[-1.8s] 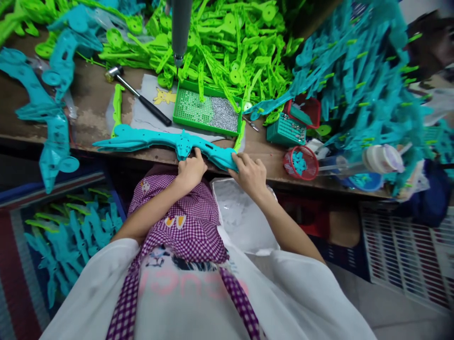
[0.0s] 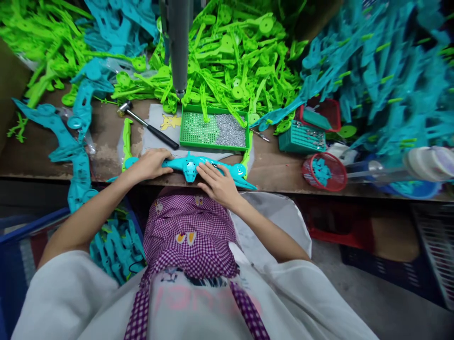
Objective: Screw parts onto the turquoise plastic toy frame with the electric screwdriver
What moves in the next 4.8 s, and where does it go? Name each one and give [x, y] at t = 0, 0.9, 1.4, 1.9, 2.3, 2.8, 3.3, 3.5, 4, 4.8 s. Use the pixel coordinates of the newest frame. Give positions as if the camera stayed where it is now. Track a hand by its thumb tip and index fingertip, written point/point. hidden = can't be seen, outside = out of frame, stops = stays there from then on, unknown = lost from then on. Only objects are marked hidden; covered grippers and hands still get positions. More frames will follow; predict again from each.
left hand: [171, 169]/[173, 159] [171, 165]/[172, 151] [127, 183]/[111, 177] [128, 177]/[120, 173] [130, 180]/[127, 175] [131, 169]/[130, 174] [136, 178]/[134, 171] [136, 178]/[134, 174] [163, 172]/[161, 155] [181, 163]/[179, 155]
right hand: [198, 182]/[194, 167] [186, 167]/[181, 156] [186, 166]/[181, 157] [186, 165]/[181, 157] [186, 165]/[182, 157] [186, 164]/[182, 156] [186, 165]/[182, 156] [186, 166]/[181, 156] [191, 164]/[186, 154] [310, 155]/[304, 154]

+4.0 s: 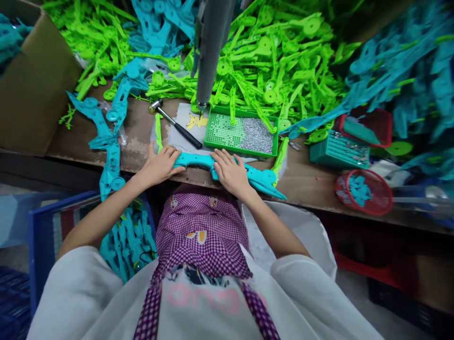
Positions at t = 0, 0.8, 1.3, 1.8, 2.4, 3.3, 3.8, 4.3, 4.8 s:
turquoise toy bow frame with green arms: [210, 162] [217, 163] stops
left hand: [185, 169]/[184, 153] [203, 163]/[202, 154] [205, 162]/[201, 154] [203, 163]/[201, 154] stops
right hand: [214, 165]/[209, 154] [350, 171]/[342, 168] [356, 171]/[355, 181] [299, 152]/[290, 152] [241, 162]/[245, 165] [244, 167]/[245, 170] [243, 164]/[246, 166] [245, 164]/[246, 171] [244, 167]/[242, 160]

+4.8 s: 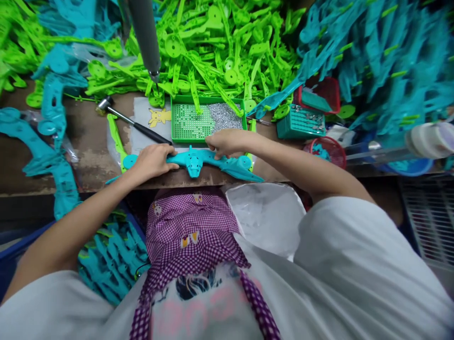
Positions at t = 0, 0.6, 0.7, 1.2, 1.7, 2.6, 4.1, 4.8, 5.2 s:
grey electric screwdriver: [144, 33] outside [119, 18] [190, 65] [211, 48] [259, 107] [233, 70] [221, 93] [199, 107]
right hand: [219, 159]/[215, 152] [114, 34]/[116, 12] [97, 59]/[108, 46] [168, 71]/[169, 88] [189, 53]/[178, 60] [236, 117]/[226, 130] [211, 75]/[200, 92] [194, 110]/[184, 119] [174, 120]/[176, 132]

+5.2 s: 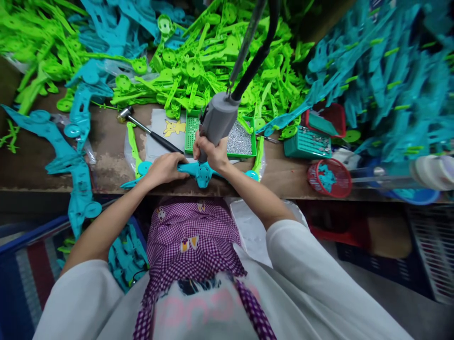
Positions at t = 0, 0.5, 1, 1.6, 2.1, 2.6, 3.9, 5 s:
grey electric screwdriver: [216, 123] [261, 85] [245, 92] [305, 107] [249, 151] [248, 172] [133, 17] [133, 17]
left hand: [187, 174]/[188, 163] [187, 174]/[188, 163] [186, 174]/[188, 163] [186, 174]/[188, 163] [187, 175]/[188, 163] [188, 176]/[189, 164] [139, 171]/[140, 171] [160, 169]/[156, 168]
right hand: [196, 135]/[193, 144] [238, 95]/[219, 103] [229, 95]/[216, 108] [273, 116]/[239, 114] [225, 173]/[211, 162] [208, 184]/[208, 176] [166, 182]/[158, 165] [231, 85]/[254, 50]

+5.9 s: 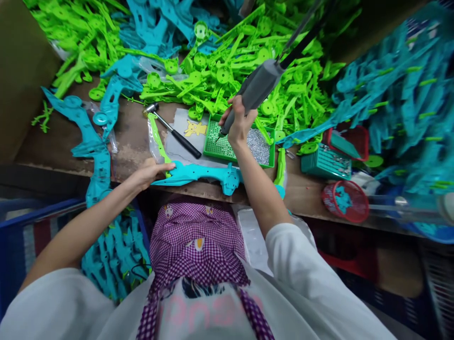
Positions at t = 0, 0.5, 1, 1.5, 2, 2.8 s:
turquoise toy bow frame with green arms: [228, 177] [228, 176] [222, 174] [222, 173] [219, 173] [217, 178]
grey electric screwdriver: [254, 92] [297, 86] [210, 121] [198, 127] [249, 121] [203, 95]
left hand: [177, 166]/[173, 164] [178, 166]/[175, 165] [177, 167]/[171, 165] [177, 168]/[173, 163] [170, 162]/[171, 164] [173, 193]/[167, 188]
right hand: [237, 96]/[224, 104] [275, 93]/[243, 100] [172, 142]/[169, 142] [168, 151]/[169, 153] [220, 135]/[203, 140] [178, 113]/[180, 113]

